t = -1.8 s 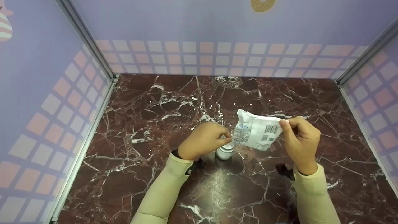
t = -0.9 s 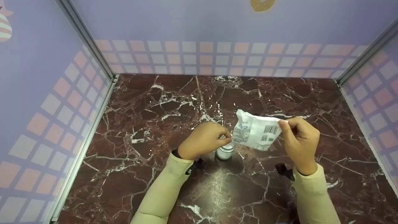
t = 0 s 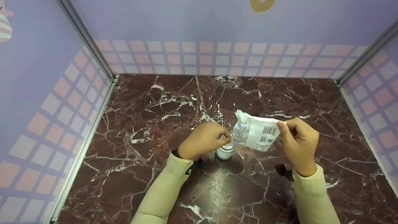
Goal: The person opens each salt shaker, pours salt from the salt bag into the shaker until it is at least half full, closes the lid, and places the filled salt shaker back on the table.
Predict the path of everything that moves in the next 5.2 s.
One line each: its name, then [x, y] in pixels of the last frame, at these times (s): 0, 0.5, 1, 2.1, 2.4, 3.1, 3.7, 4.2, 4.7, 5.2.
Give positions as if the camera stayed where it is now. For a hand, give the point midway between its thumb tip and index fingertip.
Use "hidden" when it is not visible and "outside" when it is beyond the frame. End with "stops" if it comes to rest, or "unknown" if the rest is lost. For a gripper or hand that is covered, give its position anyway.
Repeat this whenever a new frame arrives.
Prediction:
right hand: [280, 123] [279, 123] [278, 124] [277, 124] [277, 125] [276, 126] [275, 127] [274, 129] [277, 127] [275, 123]

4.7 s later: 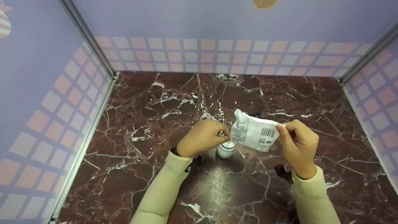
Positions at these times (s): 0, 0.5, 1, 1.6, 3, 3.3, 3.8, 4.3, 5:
right hand: [279, 127] [278, 123] [276, 124] [272, 126] [276, 119] stops

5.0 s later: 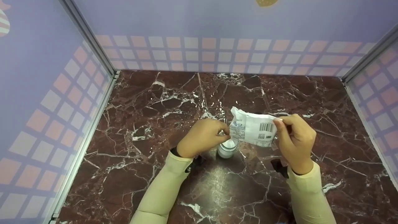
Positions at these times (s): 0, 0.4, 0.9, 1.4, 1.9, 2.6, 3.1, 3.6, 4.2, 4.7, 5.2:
white plastic salt bag: [252, 128] [251, 129] [249, 131] [247, 132] [247, 132] [247, 133] [248, 131] [254, 129] [262, 132] [269, 133] [276, 143]
left hand: [227, 134] [226, 135] [226, 136] [225, 136] [225, 135] [223, 137] [226, 136] [228, 135] [232, 136] [238, 132] [253, 136]
right hand: [275, 120] [273, 120] [270, 123] [268, 124] [267, 124] [266, 126] [269, 124] [278, 119] [288, 125] [295, 130] [304, 142]

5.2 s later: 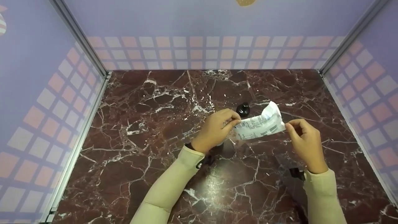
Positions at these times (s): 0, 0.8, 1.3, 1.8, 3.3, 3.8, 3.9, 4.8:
white plastic salt bag: [260, 124] [252, 170] [285, 115] [278, 121] [287, 129] [292, 126] stops
left hand: [239, 119] [251, 151] [222, 124] [218, 127] stops
right hand: [285, 122] [252, 156] [280, 107] [279, 109] [291, 113] [275, 109] [258, 112] [238, 112]

